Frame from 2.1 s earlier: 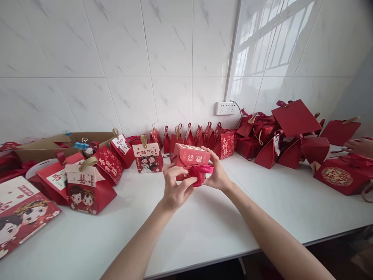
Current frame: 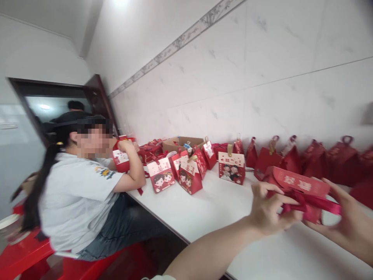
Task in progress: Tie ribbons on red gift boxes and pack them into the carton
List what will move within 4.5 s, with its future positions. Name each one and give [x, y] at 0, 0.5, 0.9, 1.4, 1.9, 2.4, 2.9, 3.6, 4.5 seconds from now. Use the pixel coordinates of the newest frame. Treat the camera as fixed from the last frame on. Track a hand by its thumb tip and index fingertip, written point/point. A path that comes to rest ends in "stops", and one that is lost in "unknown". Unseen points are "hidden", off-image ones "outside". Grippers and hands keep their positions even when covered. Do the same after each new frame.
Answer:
red gift box with magenta ribbon bow: [297, 194] [289, 183] [292, 184] [298, 185] [299, 184] [303, 181] [301, 183] [298, 183] [359, 197]
left hand: [301, 211]/[292, 202] [292, 200]/[289, 198] [295, 199]/[289, 196] [315, 216]/[310, 213] [315, 217]/[309, 214] [303, 208]/[294, 203] [306, 210]/[304, 208] [302, 208]/[302, 207] [260, 177]/[258, 182]

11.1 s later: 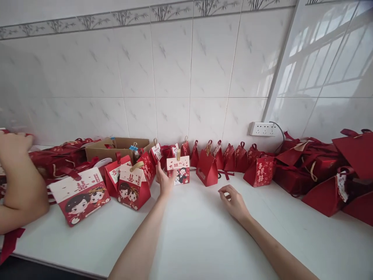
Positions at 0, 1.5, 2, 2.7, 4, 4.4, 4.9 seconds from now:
bride-and-groom gift box with gold loop handle: [178, 170] [229, 216] [228, 216] [222, 212] [223, 218] stops
left hand: [174, 169]/[162, 161] [230, 198]/[225, 194] [228, 196]/[226, 195] [220, 187]/[216, 188] [223, 186]/[220, 193] stops
right hand: [221, 192]/[218, 195] [234, 186]/[235, 190] [231, 192]/[230, 192] [227, 192]/[229, 185] [228, 194]/[227, 192] [228, 195]/[224, 194] [228, 195]/[224, 194]

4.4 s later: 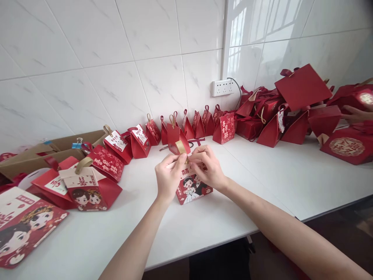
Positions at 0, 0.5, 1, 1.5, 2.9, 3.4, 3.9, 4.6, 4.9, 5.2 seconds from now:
bride-and-groom gift box with gold loop handle: [193, 184] [192, 184] [193, 184] [194, 184] [193, 184] [193, 184] [194, 185] [188, 172] [184, 170] [196, 150]
left hand: [185, 154]/[185, 162] [184, 154]/[184, 162] [185, 154]/[185, 163] [187, 155]/[186, 163] [186, 160]/[186, 163] [186, 157]/[185, 161] [188, 161]/[188, 160] [172, 149]/[170, 152] [149, 145]/[166, 147] [183, 158]/[185, 144]
right hand: [193, 162]/[188, 162] [193, 161]/[188, 162] [191, 160]/[192, 158] [188, 161]/[190, 159] [188, 161]/[193, 159] [189, 161]/[193, 159] [189, 161]/[193, 160] [191, 158]/[188, 150] [193, 152]/[190, 154] [198, 148]/[194, 149]

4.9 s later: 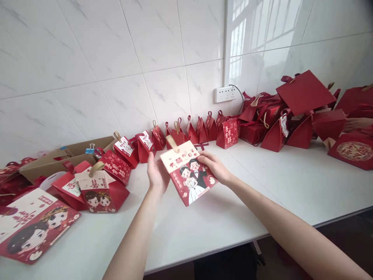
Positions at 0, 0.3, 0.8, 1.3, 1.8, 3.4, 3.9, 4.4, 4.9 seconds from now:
bride-and-groom gift box with gold loop handle: [189, 173] [200, 154] [204, 166] [195, 157] [185, 157] [191, 155] [191, 160] [195, 154] [187, 152]
left hand: [156, 150]/[172, 152] [187, 162]/[189, 148] [205, 187]/[189, 162] [184, 163]/[185, 158] [178, 159]/[186, 158] [172, 152]/[180, 149] [172, 151]/[184, 152] [187, 161]/[179, 149] [178, 160]/[172, 149]

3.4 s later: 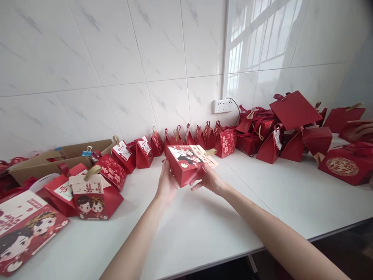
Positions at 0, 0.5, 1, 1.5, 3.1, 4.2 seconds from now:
bride-and-groom gift box with gold loop handle: [189, 163] [189, 167] [193, 162] [186, 160] [208, 196] [197, 196]
left hand: [171, 159]/[178, 157] [172, 158]/[183, 159] [185, 169]/[178, 157] [177, 168]/[171, 156] [199, 179]/[196, 178] [190, 169]/[190, 171]
right hand: [202, 162]/[190, 164] [198, 162]/[192, 172] [209, 155]/[202, 169] [196, 170]/[193, 166] [201, 162]/[197, 167] [197, 168]/[199, 166]

